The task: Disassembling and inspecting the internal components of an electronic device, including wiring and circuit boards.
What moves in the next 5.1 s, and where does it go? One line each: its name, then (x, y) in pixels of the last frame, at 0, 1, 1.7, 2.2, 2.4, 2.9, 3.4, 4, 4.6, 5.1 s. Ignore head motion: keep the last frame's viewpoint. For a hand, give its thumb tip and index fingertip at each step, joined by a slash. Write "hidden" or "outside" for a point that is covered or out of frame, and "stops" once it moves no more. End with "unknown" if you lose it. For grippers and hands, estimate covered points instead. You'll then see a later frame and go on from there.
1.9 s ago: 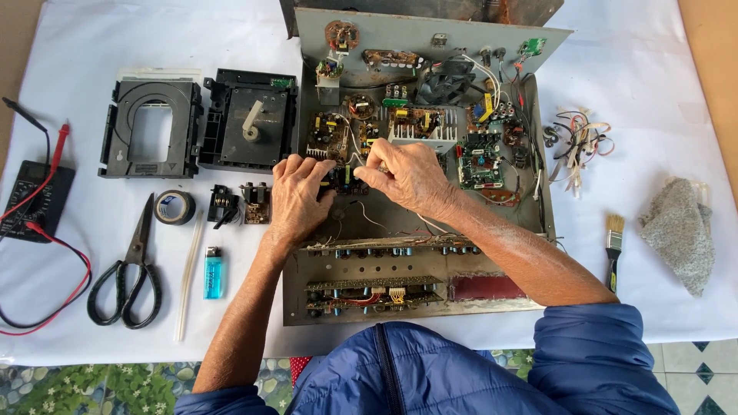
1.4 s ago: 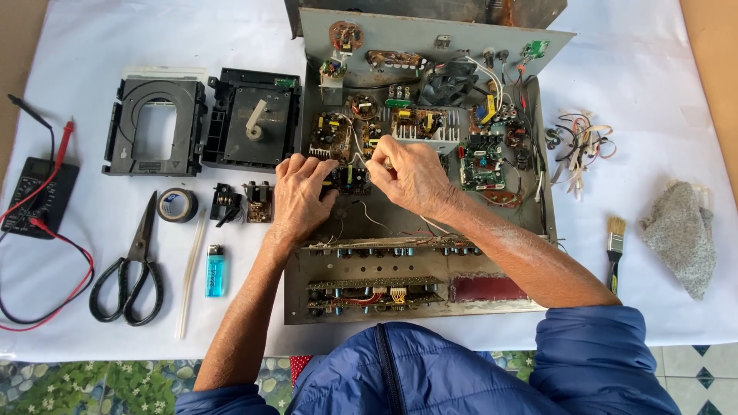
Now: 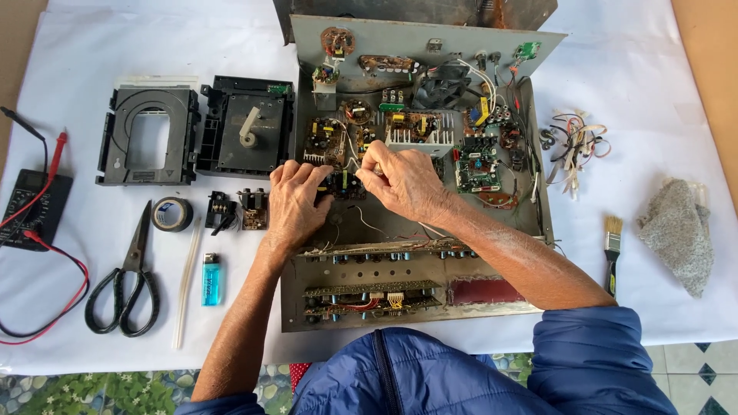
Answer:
clear-handled screwdriver: (376, 169) (375, 173) (539, 169) (594, 227) (586, 238) (563, 242) stops
bundle of loose wires: (575, 144) (575, 144) (575, 144) (575, 144) (575, 144) (575, 144) (575, 144) (577, 137) (579, 137) (621, 125)
right hand: (362, 173)/(374, 174) (359, 174)/(373, 176) (551, 164)/(550, 161) (594, 232)/(597, 224) (584, 244)/(584, 234) (554, 262)/(561, 247) (588, 156)/(593, 159) (561, 158)/(570, 160) (571, 162)/(584, 157) (624, 155)/(634, 145)

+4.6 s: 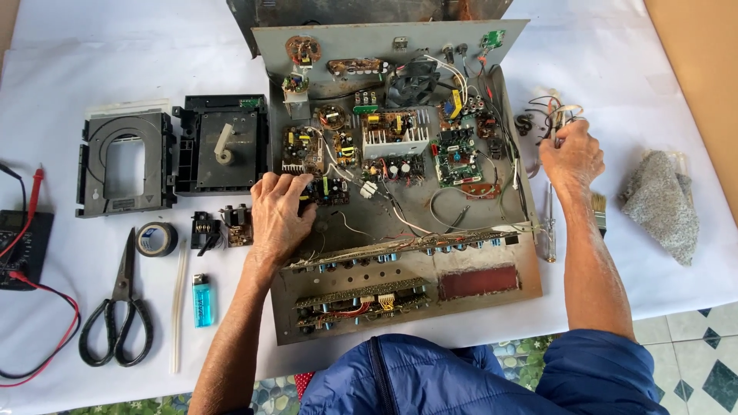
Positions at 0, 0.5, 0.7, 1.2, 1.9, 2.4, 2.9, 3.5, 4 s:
bundle of loose wires: (555, 120) (592, 104) (607, 99) (604, 76) (587, 116) (582, 115) (594, 105) (588, 106) (582, 104)
left hand: (310, 210)/(308, 181) (315, 204)/(309, 177) (314, 204)/(309, 176) (311, 203)/(305, 177) (310, 199)/(306, 181) (309, 201)/(307, 183) (307, 201)/(305, 186) (490, 168)/(506, 150) (583, 117)/(565, 122)
right hand: (551, 144)/(563, 138) (601, 133)/(609, 122) (617, 127)/(625, 117) (607, 117)/(621, 101) (574, 143)/(578, 107) (571, 135)/(577, 95) (590, 123)/(612, 87) (586, 134)/(603, 111) (572, 143)/(587, 126)

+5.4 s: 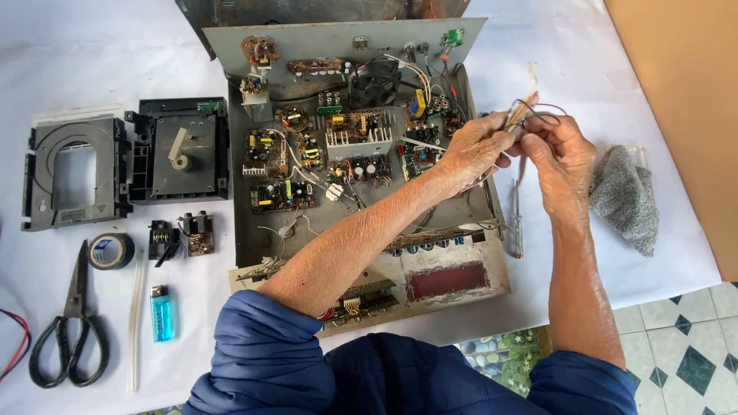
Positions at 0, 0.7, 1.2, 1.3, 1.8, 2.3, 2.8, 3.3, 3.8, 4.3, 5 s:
bundle of loose wires: (518, 119) (544, 96) (502, 119) (494, 116) (466, 99) (455, 97) (446, 97) (450, 108) (469, 127) (486, 153) (480, 174)
left hand: (517, 134)/(522, 127) (505, 101)/(514, 99) (469, 120)/(484, 119) (463, 120)/(475, 122) (442, 117)/(452, 116) (436, 113)/(446, 110) (428, 116)/(436, 110) (430, 135)/(437, 128) (446, 154)/(453, 148) (453, 168)/(463, 159) (450, 189)/(440, 181)
right hand: (521, 132)/(527, 121) (581, 118)/(592, 113) (625, 105)/(636, 103) (628, 107)/(637, 104) (576, 116)/(588, 102) (520, 152)/(530, 117) (477, 153)/(473, 146) (536, 119)/(533, 125) (545, 113)/(531, 105) (474, 167)/(471, 144) (473, 185)/(475, 169)

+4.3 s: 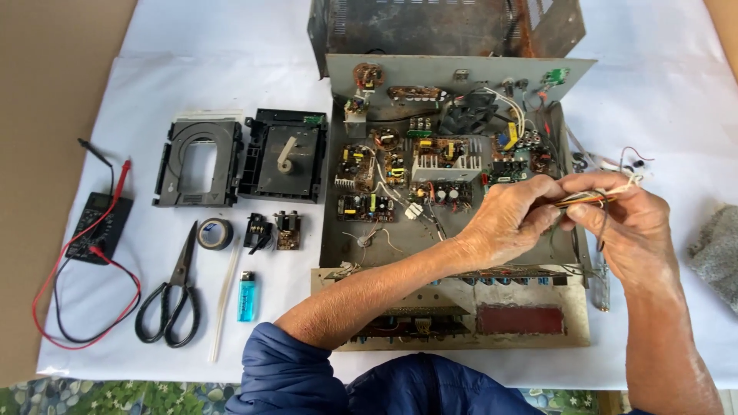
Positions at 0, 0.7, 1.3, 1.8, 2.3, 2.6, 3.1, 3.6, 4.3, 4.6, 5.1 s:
bundle of loose wires: (588, 197) (581, 218) (574, 225) (578, 242) (584, 246) (585, 243) (587, 264) (577, 261) (585, 252) (581, 249) (577, 249)
left hand: (549, 208)/(562, 200) (550, 228)/(537, 219) (542, 243)/(531, 227) (540, 257)/(539, 232) (547, 274)/(560, 227) (552, 276)/(564, 230) (553, 282)/(547, 296) (546, 282)/(535, 297) (542, 274)/(529, 281) (549, 280)/(533, 281) (551, 271)/(561, 292)
right hand: (571, 209)/(571, 185) (569, 227)/(573, 212) (567, 230)/(567, 217) (574, 240)/(571, 228) (588, 245)/(587, 231) (622, 231)/(611, 228) (578, 272)/(576, 257) (579, 265)/(572, 251) (578, 255)/(568, 253) (575, 251)/(566, 249) (582, 255)/(577, 233)

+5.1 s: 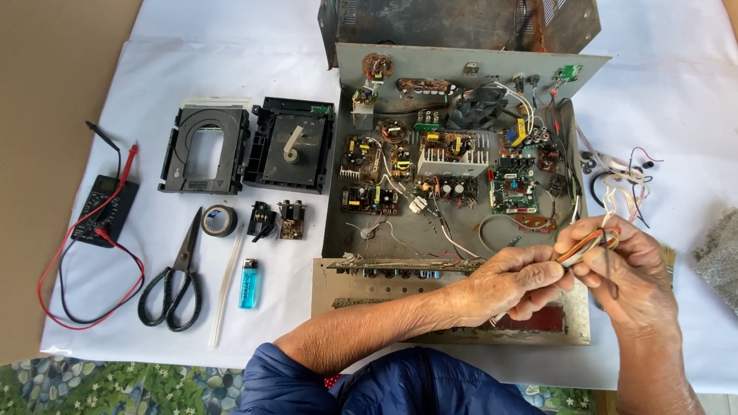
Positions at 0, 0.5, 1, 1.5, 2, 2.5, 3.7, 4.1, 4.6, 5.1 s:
bundle of loose wires: (586, 246) (594, 235) (689, 208) (535, 221) (507, 240) (510, 235) (492, 266) (515, 236) (619, 197) (613, 155)
left hand: (558, 266)/(567, 289) (545, 261)/(536, 272) (516, 277)/(528, 269) (525, 257)/(525, 267) (500, 263)/(503, 266) (496, 264)/(496, 264) (480, 266)/(488, 270) (478, 242)/(480, 245) (527, 291)/(555, 264) (489, 295)/(492, 285)
right hand: (590, 252)/(586, 230) (575, 243)/(569, 243) (728, 154)/(723, 153) (520, 224)/(514, 211) (531, 242)/(502, 222) (514, 246)/(512, 237) (516, 255)/(503, 262) (486, 261)/(483, 245) (607, 208)/(582, 197) (616, 162)/(628, 159)

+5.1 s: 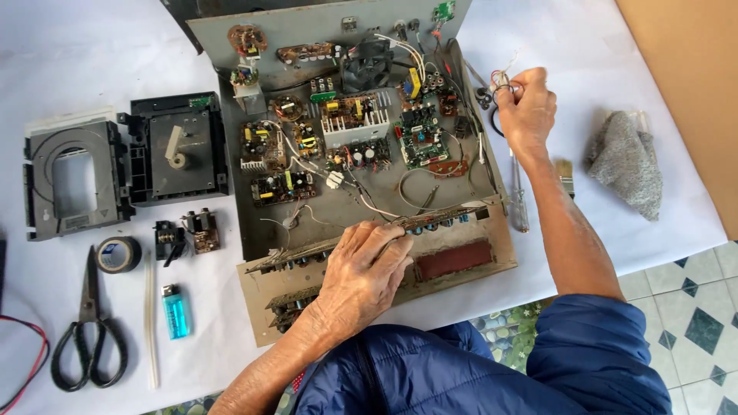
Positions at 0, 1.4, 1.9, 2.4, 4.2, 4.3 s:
bundle of loose wires: (503, 84) (500, 106) stops
left hand: (407, 252)/(408, 241) outside outside outside unknown

